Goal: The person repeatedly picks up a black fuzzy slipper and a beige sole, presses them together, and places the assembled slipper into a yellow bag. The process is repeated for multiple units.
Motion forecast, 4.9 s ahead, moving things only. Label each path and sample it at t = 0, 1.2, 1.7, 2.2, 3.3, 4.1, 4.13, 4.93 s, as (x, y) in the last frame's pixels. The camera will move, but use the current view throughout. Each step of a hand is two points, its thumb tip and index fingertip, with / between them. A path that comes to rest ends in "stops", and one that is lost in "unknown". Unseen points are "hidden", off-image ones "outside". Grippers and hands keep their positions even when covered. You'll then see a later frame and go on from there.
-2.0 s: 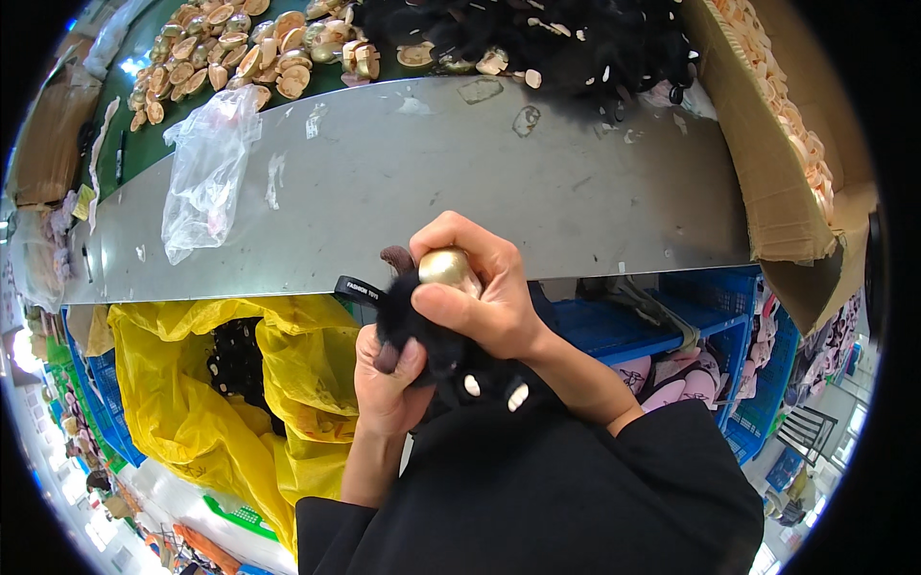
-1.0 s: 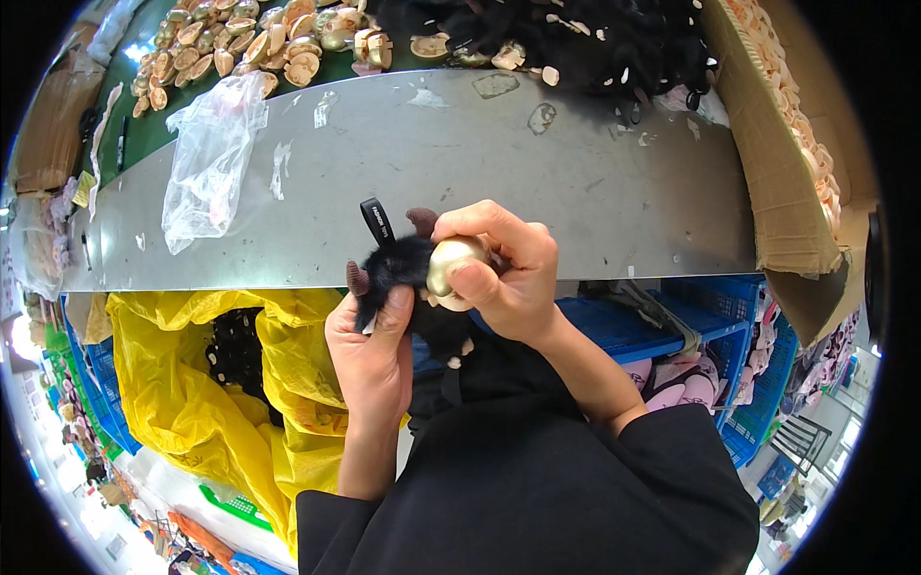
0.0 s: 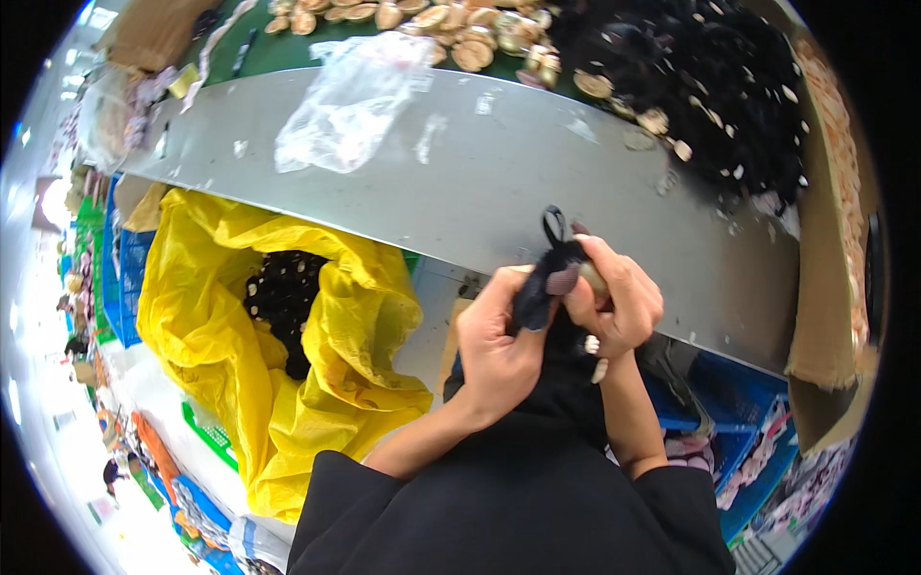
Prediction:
black fuzzy plush cover: (554, 295) (526, 330) (554, 350) (599, 300) (554, 319) (569, 328) (569, 325) (578, 299)
gold and beige domed shell: (590, 283) (560, 347) hidden hidden hidden hidden hidden hidden
left hand: (559, 295)/(552, 278) (524, 336)/(528, 312) (563, 383)/(524, 348) (564, 353)/(564, 333) (568, 327)/(541, 332) (564, 351)/(591, 284) (566, 349)/(590, 280) (568, 311)/(552, 234)
right hand: (565, 269)/(589, 237) (560, 376)/(531, 313) (551, 360)/(589, 355) (574, 315)/(626, 262) (552, 352)/(549, 265) (597, 304)/(573, 316) (597, 300)/(575, 319) (811, 179)/(821, 162)

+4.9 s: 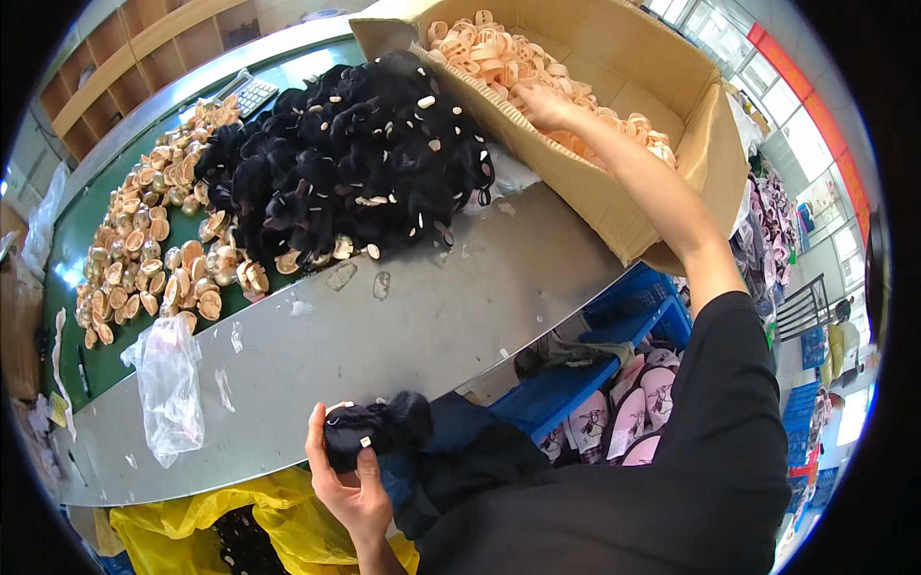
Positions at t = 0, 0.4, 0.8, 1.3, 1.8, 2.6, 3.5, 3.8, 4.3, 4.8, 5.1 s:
black fuzzy plush cover: (371, 428) (363, 426) (341, 460) (356, 390) (362, 478) (349, 444) (348, 445) (342, 427) (324, 429) (331, 432) (285, 485)
beige slotted plastic cap: hidden (530, 64) (354, 449) (360, 455) (366, 460) (378, 430) hidden hidden (345, 428) (346, 438) hidden
left hand: (370, 442)/(320, 406) (361, 445)/(325, 418) (380, 446)/(348, 436) (360, 457)/(344, 442) (385, 456)/(350, 449) (349, 462)/(355, 457) (366, 443)/(357, 445) (366, 432)/(353, 442) (331, 436)/(320, 447) (334, 443)/(323, 453) (261, 505)/(256, 507)
right hand: (516, 120)/(516, 96) (520, 73)/(530, 57) (364, 454)/(326, 419) (336, 496)/(350, 470) (312, 425)/(348, 442) (360, 475)/(335, 424) (333, 402)/(331, 405) (342, 367)/(333, 379) (339, 439)/(327, 408) (336, 433)/(335, 397) (328, 396)/(322, 354)

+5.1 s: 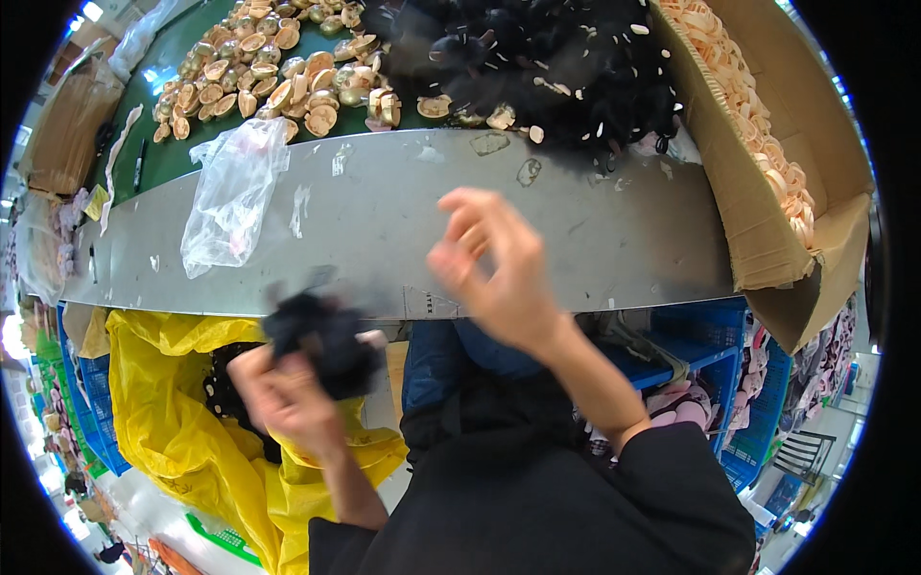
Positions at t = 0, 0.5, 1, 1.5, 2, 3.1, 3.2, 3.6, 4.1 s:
black fuzzy plush cover: hidden hidden (456, 91) (460, 59) (378, 212) (336, 214) stops
gold and beige domed shell: (501, 118) (496, 115) (564, 141) (546, 165) (505, 150) (507, 183) (518, 177) (576, 207) (500, 201)
gold and beige domed shell: (469, 118) (469, 118) (469, 118) (469, 118) (469, 118) (477, 172) (468, 164) (423, 130) (422, 139)
gold and beige domed shell: (433, 106) (433, 106) (433, 106) (433, 106) (433, 106) (433, 106) (433, 106) (433, 106) (491, 115)
left hand: (283, 352)/(275, 352) (250, 392)/(231, 387) (490, 126)/(455, 89) (454, 69)/(452, 51) (354, 188)/(332, 169) (463, 185)/(484, 162) (468, 187)/(484, 170) (451, 126)/(452, 117) (444, 155)/(454, 154)
right hand: (432, 258)/(448, 210) (508, 114)/(504, 107) (567, 128)/(578, 138) (541, 149)/(530, 150) (490, 147)/(493, 135) (489, 182)/(483, 181) (506, 167)/(501, 166) (561, 191)/(551, 184) (485, 189)/(479, 157)

